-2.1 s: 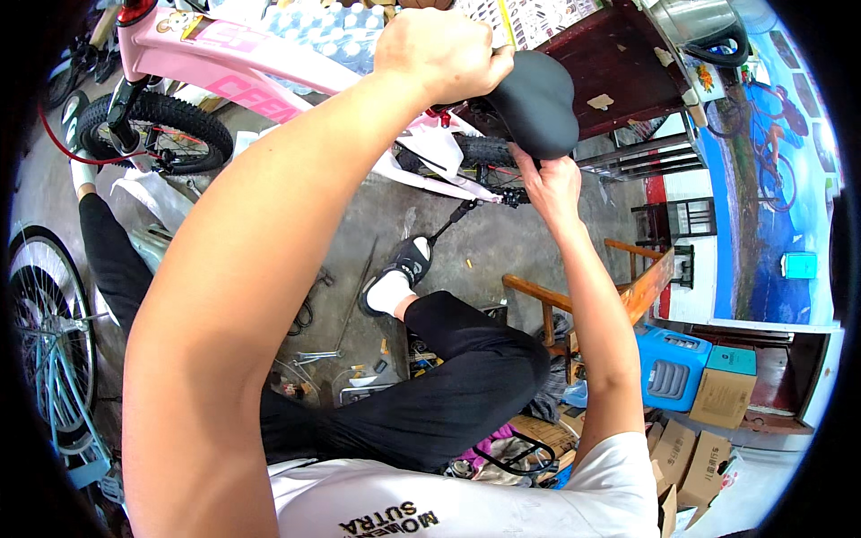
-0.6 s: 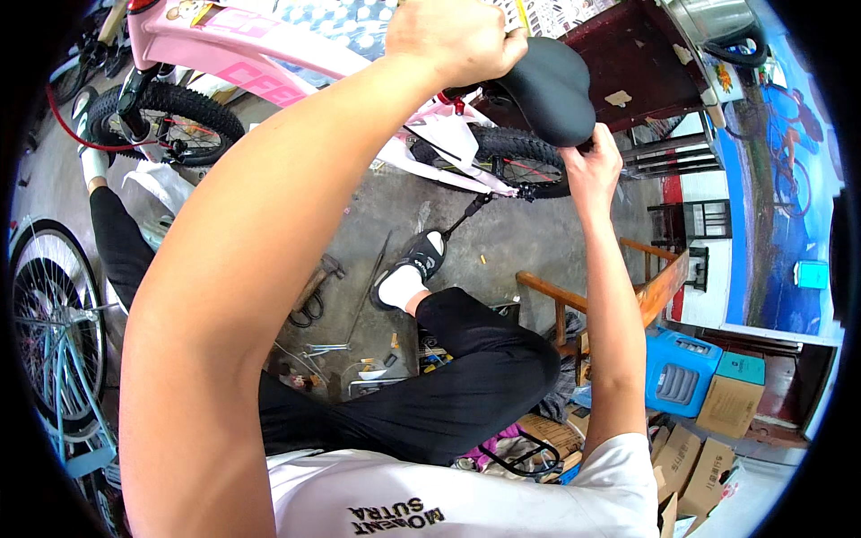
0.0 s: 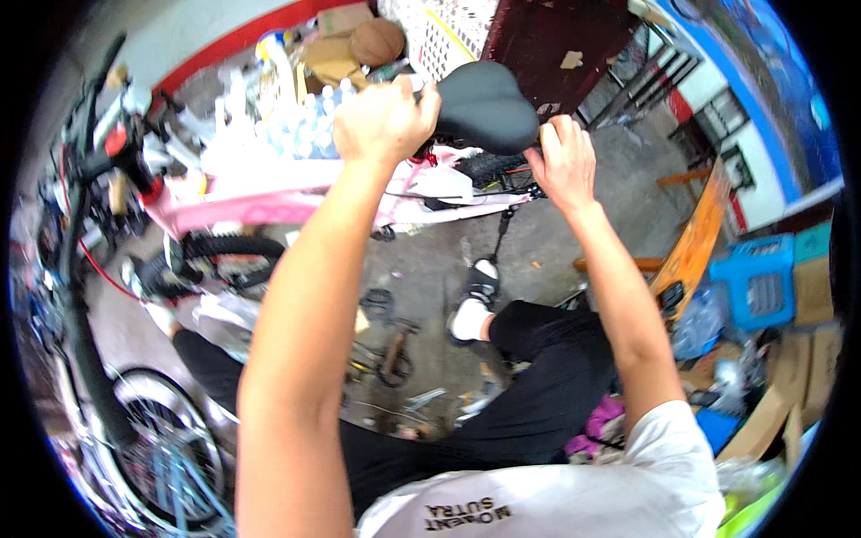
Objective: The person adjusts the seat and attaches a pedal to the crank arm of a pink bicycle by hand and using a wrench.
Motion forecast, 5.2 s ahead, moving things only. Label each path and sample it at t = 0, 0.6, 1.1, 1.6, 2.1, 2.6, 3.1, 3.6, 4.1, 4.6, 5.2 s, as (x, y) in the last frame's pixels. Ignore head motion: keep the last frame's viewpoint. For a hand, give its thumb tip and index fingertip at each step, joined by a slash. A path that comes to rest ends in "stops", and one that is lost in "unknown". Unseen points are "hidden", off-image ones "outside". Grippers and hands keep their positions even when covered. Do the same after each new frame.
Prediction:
steel open-ended wrench: hidden (477, 177) (482, 160) (485, 153) hidden hidden hidden (448, 159) hidden hidden (471, 143)
right hand: (530, 149)/(545, 138) (489, 200)/(497, 206) (492, 179)/(506, 185) (482, 164)/(499, 156) (469, 156)/(484, 138) (460, 152)/(476, 140) (453, 154)/(471, 143) (442, 162)/(446, 156) (474, 148)/(492, 132) (487, 145)/(500, 127) (494, 144)/(512, 128)

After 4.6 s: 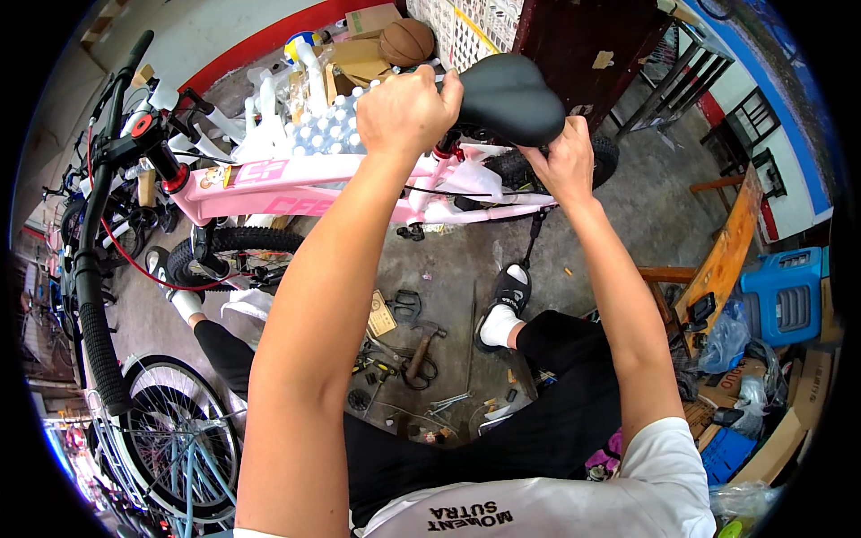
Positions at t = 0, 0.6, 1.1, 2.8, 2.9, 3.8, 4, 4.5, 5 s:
steel open-ended wrench: hidden (506, 142) hidden hidden hidden (504, 144) (503, 148) (492, 155) (481, 153)
left hand: (453, 74)/(423, 94) (457, 72)/(427, 91) (461, 77)/(432, 95) (444, 57)/(418, 73) (444, 57)/(418, 73) (446, 66)/(419, 81) stops
right hand: (522, 144)/(536, 125) (530, 143)/(548, 126) (552, 138)/(559, 122) (507, 155)/(492, 136) (507, 157)/(492, 135) (494, 169)/(481, 130) (494, 178)/(476, 125) (474, 181)/(475, 117) (464, 161)/(471, 154)

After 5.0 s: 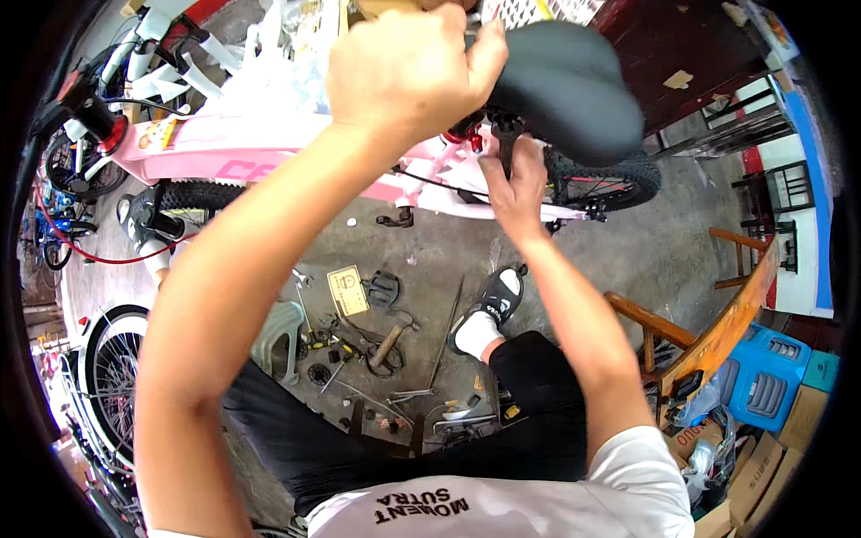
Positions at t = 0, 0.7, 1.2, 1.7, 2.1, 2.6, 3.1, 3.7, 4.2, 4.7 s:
steel open-ended wrench: (507, 152) (551, 143) (554, 156) (550, 171) (545, 172) (532, 187) (497, 265) (391, 401) (416, 399) (399, 373)
left hand: (493, 29)/(443, 47) (506, 33)/(456, 52) (508, 42)/(458, 57) (499, 49)/(453, 57) (508, 50)/(460, 60) (509, 67)/(456, 78) (509, 86)/(454, 94) (362, 259)/(329, 232) (446, 296)/(445, 268) (388, 350)/(369, 312)
right hand: (483, 157)/(494, 149) (564, 153)/(584, 146) (528, 190)/(543, 189) (522, 206)/(508, 163) (523, 212)/(507, 155) (508, 211)/(504, 159) (500, 278)/(525, 272) (416, 372)/(428, 364) (433, 385)/(450, 366) (427, 358)/(426, 338)

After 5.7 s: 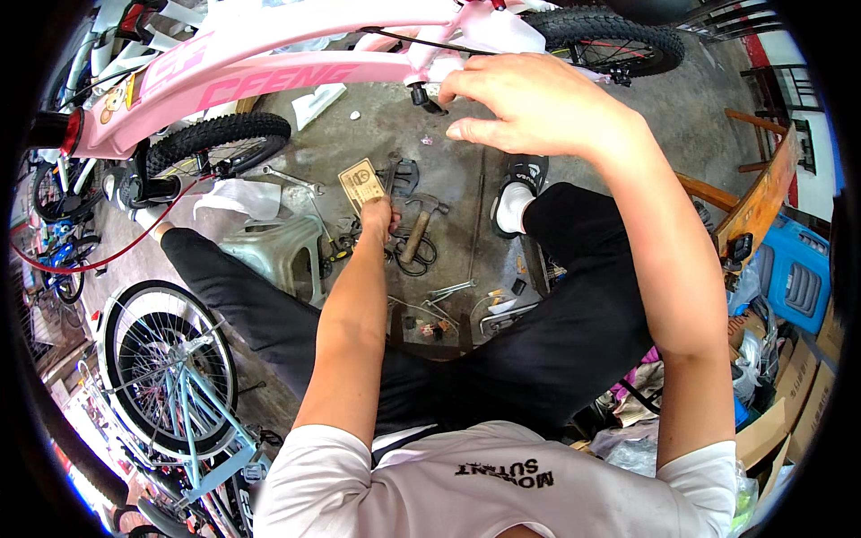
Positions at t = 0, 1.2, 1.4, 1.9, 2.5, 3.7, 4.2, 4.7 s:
short yellow and black screwdriver: hidden hidden hidden hidden (339, 256) (339, 256) (352, 238) (454, 259)
left hand: (385, 196)/(389, 202) (402, 241)/(400, 238) (386, 248)/(384, 245) (368, 290)/(366, 288) (439, 306)/(429, 301) (378, 255)/(355, 248) (360, 240)/(337, 241) (459, 287)/(455, 277)
right hand: (461, 131)/(460, 100) (383, 371)/(401, 341) (440, 464)/(466, 459) (513, 276)/(514, 272) (524, 317)/(524, 314) (523, 313)/(527, 310) (506, 326)/(512, 324) (490, 274)/(476, 274)

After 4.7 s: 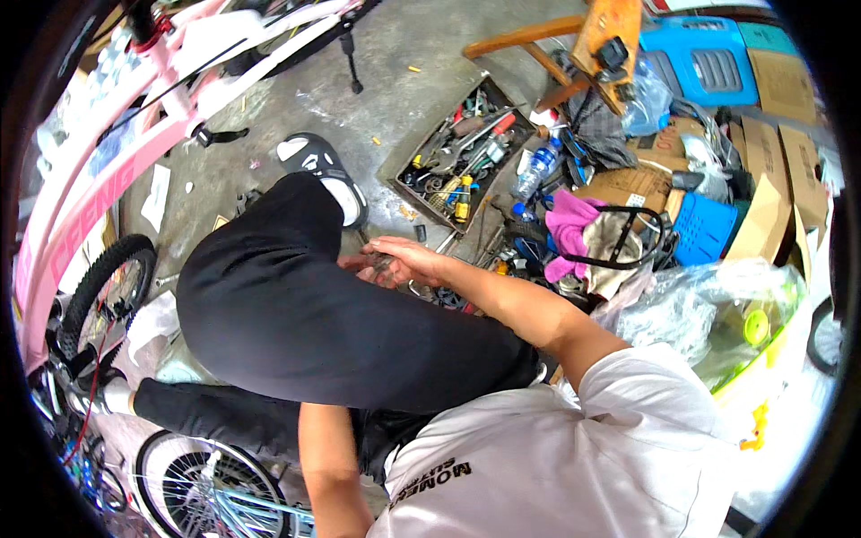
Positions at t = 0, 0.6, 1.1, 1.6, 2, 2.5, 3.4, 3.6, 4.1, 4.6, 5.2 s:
short yellow and black screwdriver: (330, 253) (477, 192) (475, 191) hidden hidden hidden hidden hidden hidden hidden hidden
left hand: (358, 273)/(353, 265) (112, 184)/(121, 149) (413, 136)/(398, 109) (400, 135)/(383, 109) (413, 130)/(392, 107) (417, 132)/(394, 109) (424, 131)/(403, 105) (421, 134)/(402, 109) (430, 134)/(410, 111) (459, 131)/(445, 105) (441, 137)/(426, 109)
right hand: (375, 243)/(366, 251) (460, 192)/(457, 195) (461, 199)/(461, 197) (457, 165)/(454, 179) (457, 180)/(453, 193) (463, 214)/(457, 225) (449, 208)/(450, 191) (471, 210)/(474, 195) (447, 157)/(480, 156) (423, 154)/(472, 150) (454, 195)/(470, 184)

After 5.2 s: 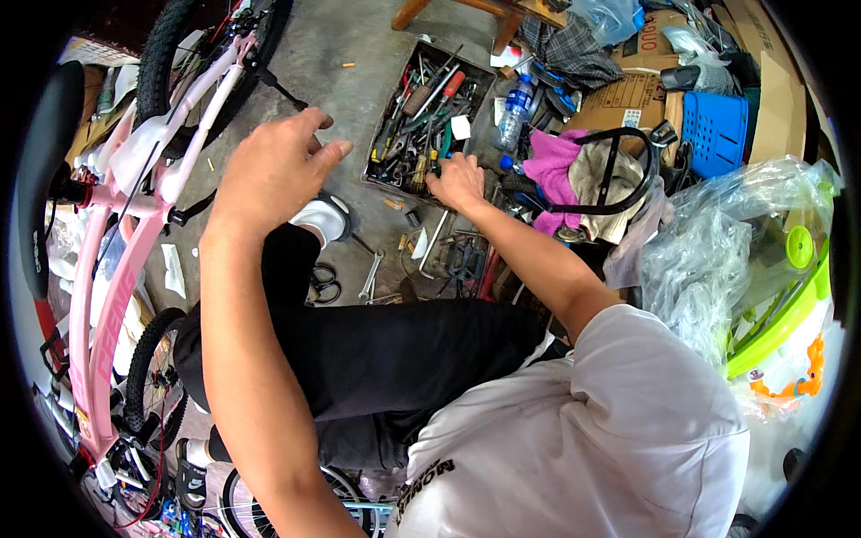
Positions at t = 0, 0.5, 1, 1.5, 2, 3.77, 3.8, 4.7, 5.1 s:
silver adjustable wrench: (435, 94) (427, 104) (418, 114) (403, 122) (403, 122) (403, 122) (403, 122) hidden hidden
long dark metal file: (436, 74) hidden hidden hidden (430, 56) hidden hidden hidden hidden
left hand: (339, 146)/(321, 124) (352, 148)/(330, 129) (362, 155)/(337, 136) (312, 131)/(293, 106) (321, 99)/(308, 88) (328, 98)/(312, 89) (329, 99)/(313, 90) (321, 111)/(304, 97) (323, 112)/(306, 98)
right hand: (429, 172)/(444, 154) (409, 125)/(416, 100) (433, 107)/(439, 97) (428, 70)/(432, 65) (456, 34)/(455, 31) (417, 127)/(398, 112) (418, 125)/(399, 114) (446, 149)/(425, 137) (440, 142)/(424, 134)

